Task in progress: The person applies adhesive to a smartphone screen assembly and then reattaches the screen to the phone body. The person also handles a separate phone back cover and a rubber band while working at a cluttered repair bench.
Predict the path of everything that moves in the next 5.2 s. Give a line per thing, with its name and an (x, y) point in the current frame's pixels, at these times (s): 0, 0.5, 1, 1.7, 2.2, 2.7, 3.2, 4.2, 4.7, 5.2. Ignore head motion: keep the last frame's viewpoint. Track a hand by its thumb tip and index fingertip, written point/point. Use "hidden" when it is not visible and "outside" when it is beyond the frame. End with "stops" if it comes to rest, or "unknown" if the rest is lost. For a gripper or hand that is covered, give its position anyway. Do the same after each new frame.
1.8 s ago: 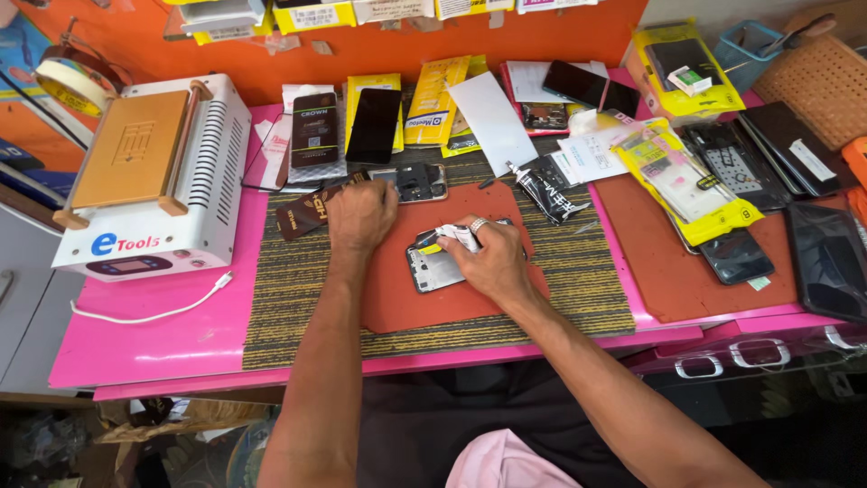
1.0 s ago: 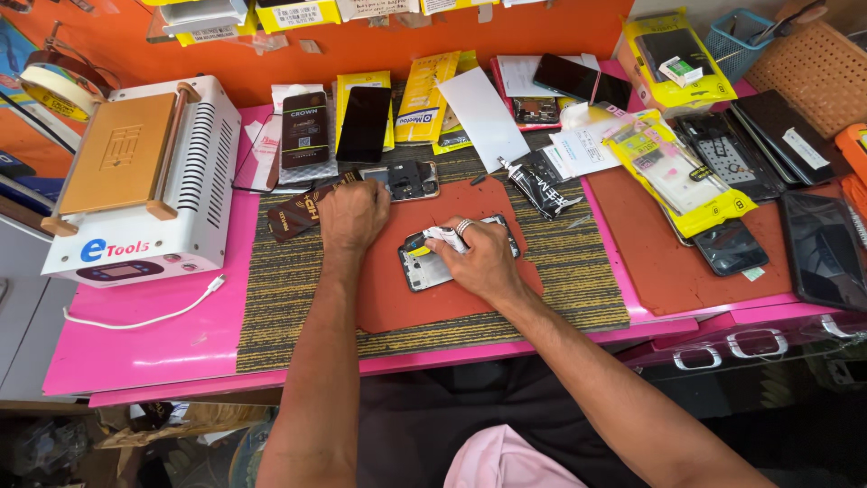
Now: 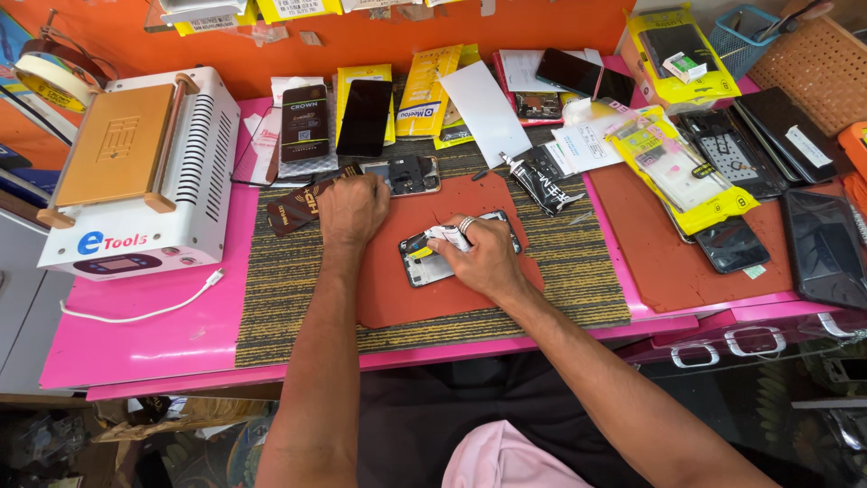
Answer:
white glue tube with yellow label: (444, 239) (445, 241) (443, 239) (447, 243) (448, 244) (449, 246) (449, 249) (453, 255) stops
right hand: (431, 241)/(440, 232) (433, 244)/(441, 237) (432, 242)/(443, 235) (434, 246)/(444, 241) (434, 248)/(445, 241) (434, 250)/(444, 243) (435, 252)/(445, 245) (439, 262)/(448, 251) (439, 263)/(450, 250) (444, 263)/(455, 253)

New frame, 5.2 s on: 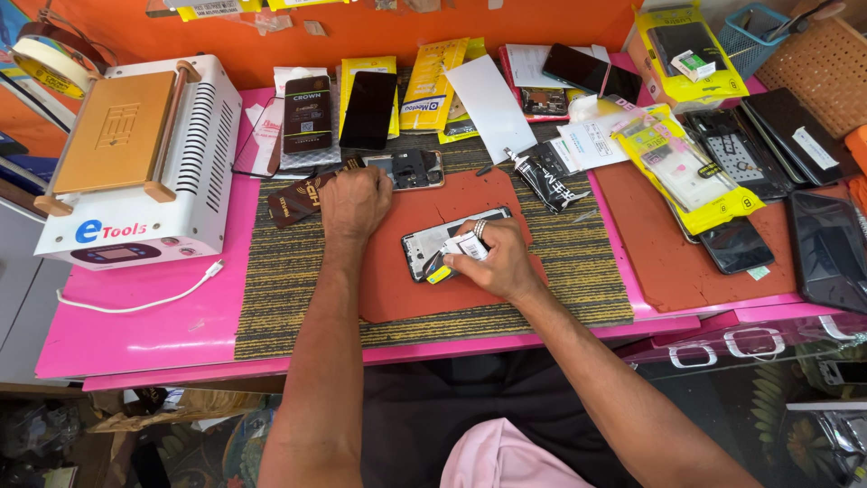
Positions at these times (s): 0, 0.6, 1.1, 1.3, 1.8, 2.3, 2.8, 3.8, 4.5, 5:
white glue tube with yellow label: (459, 252) (521, 204) (595, 166) (568, 184) (472, 240) (451, 256) (453, 256) (465, 245) (480, 230) (474, 236)
silver and black phone body: (458, 244) (458, 244) (478, 243) (472, 230) (460, 240) stops
left hand: (385, 172)/(374, 184) (386, 171)/(375, 183) (491, 270)/(477, 190) (495, 247)/(458, 173) (389, 179)/(378, 188) stops
right hand: (447, 259)/(459, 249) (510, 210)/(517, 202) (581, 164)/(594, 159) (557, 181)/(575, 178) (459, 245)/(470, 232) (442, 264)/(452, 249) (443, 262)/(453, 252) (456, 250)/(461, 243) (470, 232)/(479, 225) (465, 237)/(472, 231)

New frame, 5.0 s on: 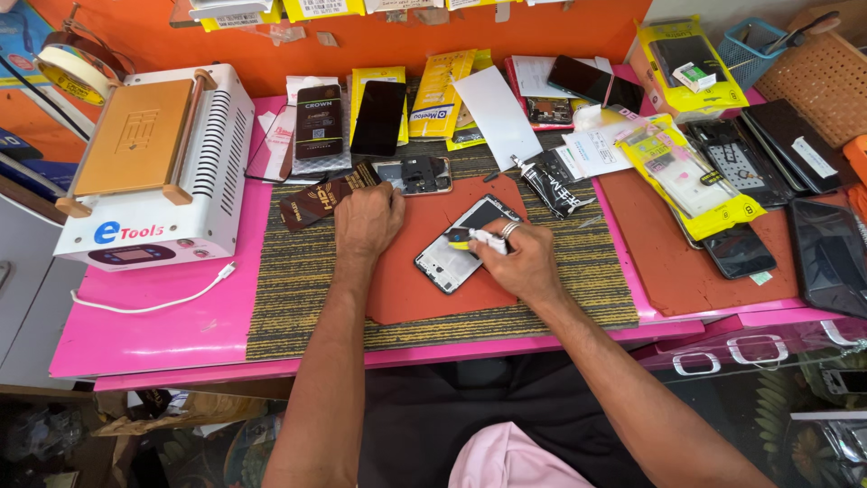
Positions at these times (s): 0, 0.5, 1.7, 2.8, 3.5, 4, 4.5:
white glue tube with yellow label: (482, 240) (496, 227) (516, 211) (520, 210) (559, 198) (580, 149) (542, 149)
small black glue cap: (490, 176) (490, 176) (490, 176) (490, 176) (489, 164) (465, 138) (459, 151)
left hand: (398, 190)/(387, 199) (398, 190)/(388, 199) (398, 190)/(387, 199) (398, 192)/(387, 201) (491, 176)/(486, 172) (465, 143)/(465, 135) (455, 144)/(458, 154)
right hand: (473, 241)/(480, 235) (486, 228)/(496, 222) (505, 212)/(514, 207) (509, 211)/(519, 208) (563, 190)/(566, 194) (569, 146)/(583, 140) (533, 144)/(535, 141)

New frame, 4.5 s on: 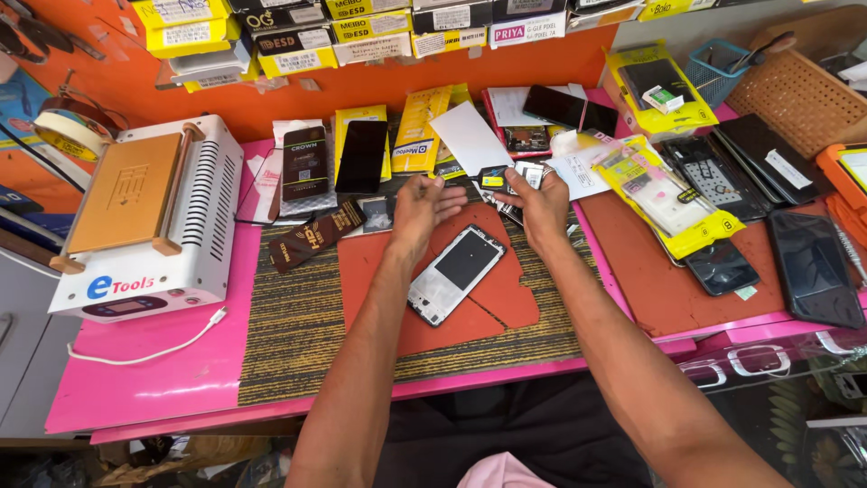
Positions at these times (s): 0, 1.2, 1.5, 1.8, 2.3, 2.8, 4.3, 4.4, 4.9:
white glue tube with yellow label: (520, 176) (513, 182) (513, 182) (512, 182) (515, 181) (513, 184) (505, 182) stops
small black glue cap: (439, 184) (439, 190) (439, 190) (439, 191) (442, 191) (444, 191) (453, 195) stops
left hand: (437, 177)/(440, 186) (438, 182)/(446, 194) (439, 182)/(447, 194) (439, 182)/(447, 195) (444, 184)/(449, 194) (446, 183)/(453, 193) (464, 199)/(460, 194) (463, 188)/(463, 199) (460, 188)/(462, 202)
right hand: (511, 172)/(513, 169) (503, 176)/(507, 173) (504, 177)/(506, 172) (502, 178)/(507, 172) (505, 175)/(509, 171) (503, 179)/(508, 171) (493, 183)/(500, 183) stops

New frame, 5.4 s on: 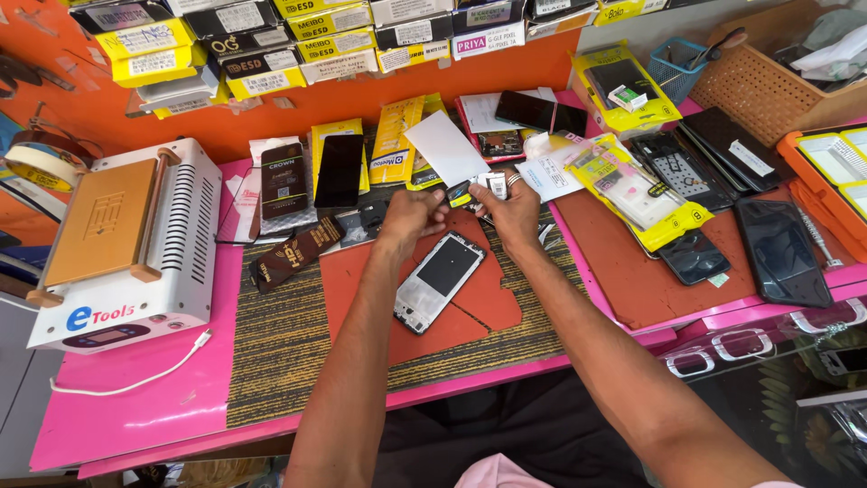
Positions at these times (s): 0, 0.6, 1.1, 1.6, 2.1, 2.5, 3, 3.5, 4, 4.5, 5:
white glue tube with yellow label: (485, 188) (486, 201) (568, 167) stops
silver and black phone body: (439, 282) (439, 282) (439, 282) (439, 282) (439, 282) (439, 282) (439, 282) (439, 282) (435, 279) (431, 275) (396, 235)
black phone screen with gold backing: (339, 171) (339, 171) (339, 171) (339, 171) (339, 171) (339, 171) (336, 163) (457, 185) (467, 208) (506, 141) (469, 178)
small black glue cap: (443, 202) (441, 209) (540, 145) stops
flattened black tube with white lettering: (480, 219) (480, 219) (508, 206) (746, 111) hidden hidden hidden hidden hidden hidden hidden
left hand: (442, 190)/(445, 203) (436, 201)/(434, 189) (389, 207)/(388, 206) (382, 211)/(380, 206) (373, 209)/(372, 203) (326, 209)/(312, 201) (362, 198)/(308, 170) (407, 236)/(437, 212) (404, 279)/(479, 240) (430, 321)/(377, 257) (384, 234)/(356, 190)
right hand: (472, 186)/(479, 184) (481, 194)/(487, 192) (500, 233)/(512, 199) (744, 94)/(741, 89) (675, 123)/(684, 112) (491, 218)/(495, 203) (450, 179)/(455, 169) (474, 198)/(438, 164) (517, 237)/(447, 190) (555, 154)/(497, 138) (505, 189)/(468, 175)

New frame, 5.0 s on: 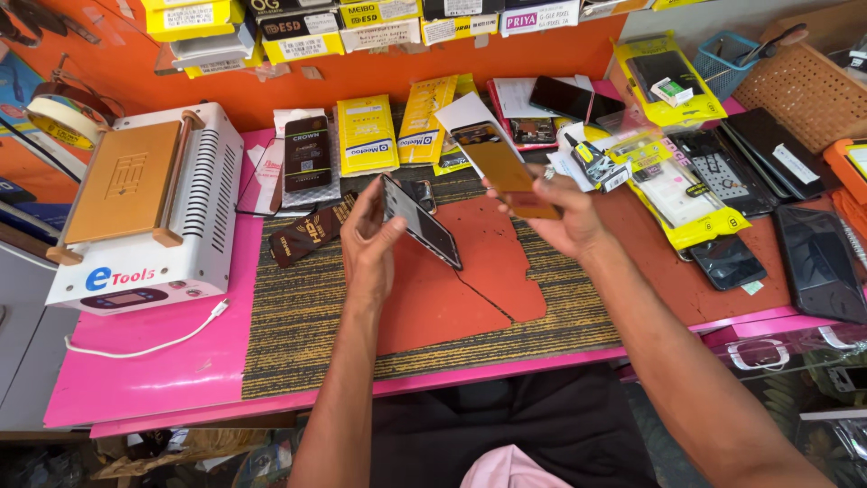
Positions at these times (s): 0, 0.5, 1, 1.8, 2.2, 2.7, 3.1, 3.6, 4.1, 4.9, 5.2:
black phone screen with gold backing: (504, 169) (445, 191) (441, 194) (425, 215) (424, 215) (422, 215) (422, 216) (422, 218) (424, 218) (423, 218) (423, 210)
left hand: (410, 222)/(381, 174) (397, 219)/(390, 181) (400, 221)/(396, 184) (404, 225)/(392, 183) (407, 226)/(393, 182) (407, 227)/(393, 181) (406, 227)/(392, 183) (408, 230)/(396, 183) (411, 231)/(398, 183) (412, 229)/(399, 182) (428, 212)/(401, 174)
right hand: (540, 183)/(499, 166) (479, 209)/(452, 195) (474, 207)/(445, 196) (443, 251)/(433, 209) (433, 262)/(426, 216) (433, 266)/(425, 218) (433, 267)/(425, 218) (433, 269)/(424, 223) (433, 272)/(423, 224) (430, 275)/(422, 220) (437, 241)/(435, 206)

